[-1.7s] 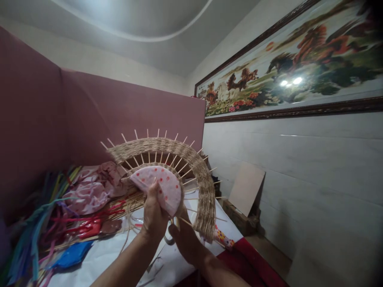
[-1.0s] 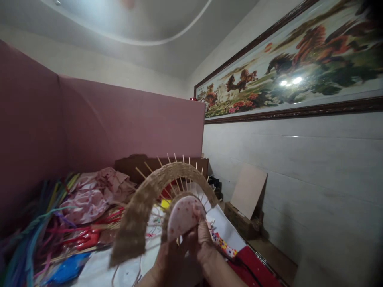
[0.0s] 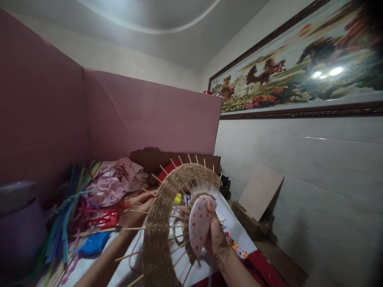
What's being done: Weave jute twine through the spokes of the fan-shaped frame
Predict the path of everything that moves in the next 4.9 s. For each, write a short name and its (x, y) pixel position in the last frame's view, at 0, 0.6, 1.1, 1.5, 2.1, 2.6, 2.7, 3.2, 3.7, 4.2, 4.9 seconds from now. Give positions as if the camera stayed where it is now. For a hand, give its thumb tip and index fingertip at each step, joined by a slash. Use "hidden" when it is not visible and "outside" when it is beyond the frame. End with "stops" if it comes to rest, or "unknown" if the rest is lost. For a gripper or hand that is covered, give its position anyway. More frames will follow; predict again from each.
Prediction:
fan-shaped woven frame with pink dotted center: (183, 211) (177, 211) (176, 210) (180, 210) (181, 207) (183, 206) (183, 207) (184, 206) (186, 206) (190, 204) (190, 204)
jute twine strand: (136, 243) (131, 242) (130, 241) (134, 229) (141, 240) (141, 242) (141, 242) (141, 241) (140, 243) (143, 231) (142, 233)
left hand: (152, 190)/(152, 187) (153, 190)/(156, 191) (156, 191)/(159, 191) (140, 178)/(146, 178) (169, 200)/(169, 196) (165, 198)/(162, 188) (164, 198)/(163, 189) (164, 197)/(164, 188) (163, 199)/(165, 191) (152, 194)/(162, 197) (157, 198)/(159, 194)
right hand: (209, 205)/(193, 205) (204, 207)/(185, 210) (204, 205)/(183, 209) (204, 206)/(184, 210) (205, 205)/(190, 204) (212, 204)/(199, 202) (212, 204)/(199, 202) (212, 204)/(200, 201) (214, 203)/(202, 201) (216, 201)/(206, 199) (215, 199)/(206, 199)

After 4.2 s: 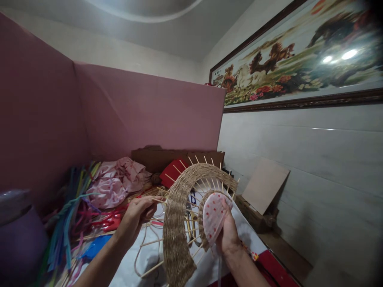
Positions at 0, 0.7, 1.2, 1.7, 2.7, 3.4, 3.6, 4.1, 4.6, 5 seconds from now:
fan-shaped woven frame with pink dotted center: (195, 206) (195, 205) (195, 206) (197, 205) (201, 204) (208, 194) (209, 193) (212, 192) stops
jute twine strand: (145, 238) (145, 240) (153, 254) (156, 256) (150, 245) (160, 252) (159, 249) (157, 241) (157, 239) (157, 233)
left hand: (154, 198)/(164, 200) (159, 203)/(162, 198) (163, 207)/(165, 207) (166, 206)/(167, 207) (167, 207)/(169, 218) (173, 199)/(175, 202) (172, 201)/(172, 206) (178, 203)/(177, 205) (177, 205)/(177, 215) (172, 196)/(177, 217)
right hand: (222, 202)/(212, 199) (222, 200)/(212, 199) (222, 201)/(212, 199) (223, 201)/(213, 199) (228, 201)/(217, 199) (236, 200)/(225, 196) stops

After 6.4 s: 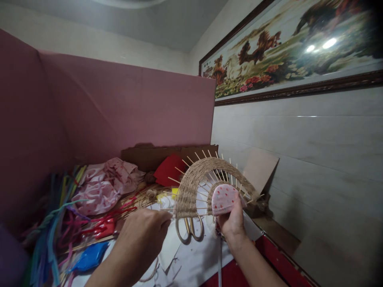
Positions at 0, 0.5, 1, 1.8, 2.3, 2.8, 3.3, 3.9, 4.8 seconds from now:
jute twine strand: (156, 267) (154, 265) (145, 252) (150, 271) (150, 274) (150, 275) (150, 272) (147, 247) (151, 247)
left hand: (164, 220)/(164, 232) (157, 221)/(170, 218) (165, 227)/(176, 226) (173, 229)/(173, 245) (170, 226)/(164, 241) (170, 226)/(166, 242) (167, 215)/(166, 226) (164, 207)/(160, 211) (175, 210)/(168, 215)

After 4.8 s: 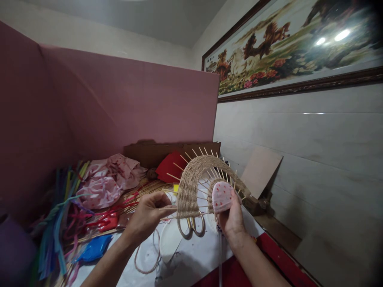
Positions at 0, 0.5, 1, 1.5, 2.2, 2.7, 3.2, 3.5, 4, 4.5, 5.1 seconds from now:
fan-shaped woven frame with pink dotted center: (209, 183) (209, 184) (204, 188) (203, 190) (198, 197) (194, 203) (195, 202) (195, 202) (195, 202) (192, 204) (189, 208)
jute twine strand: (153, 242) (148, 239) (144, 238) (144, 238) (143, 235) (142, 234) stops
left hand: (177, 206)/(169, 210) (165, 200)/(158, 203) (159, 198)/(157, 200) (165, 202)/(165, 203) (158, 196)/(152, 201) (158, 197)/(148, 202) (156, 196)/(151, 200) (155, 197)/(149, 203) (157, 196)/(153, 199) (155, 196)/(153, 199) (152, 195)/(144, 198)
right hand: (233, 190)/(225, 187) (230, 191)/(223, 188) (227, 190)/(219, 186) (226, 189)/(218, 186) (220, 191)/(212, 189) (215, 191)/(208, 191) (217, 190)/(211, 188) (218, 191)/(211, 189) (218, 191)/(212, 189) (215, 191)/(208, 190) (211, 192)/(205, 192)

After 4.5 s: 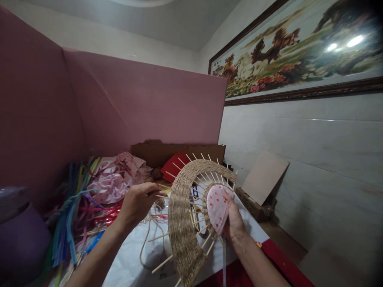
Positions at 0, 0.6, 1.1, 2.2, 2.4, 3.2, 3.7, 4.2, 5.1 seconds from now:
fan-shaped woven frame with pink dotted center: (198, 204) (195, 208) (192, 210) (190, 215) (189, 216) (188, 219) (186, 221) (187, 219) (184, 223)
left hand: (164, 193)/(161, 196) (161, 192)/(153, 194) (159, 192)/(155, 195) (154, 188)/(150, 193) (155, 188)/(149, 191) (158, 190)/(148, 194) (153, 187)/(146, 191) (158, 194)/(156, 196) (152, 192)/(152, 195)
right hand: (222, 192)/(214, 191) (218, 193)/(211, 193) (217, 195)/(208, 196) (212, 196)/(204, 197) (212, 197)/(204, 198) (210, 198)/(204, 201) (209, 200)/(203, 203) (210, 200)/(203, 202) (207, 202)/(200, 206)

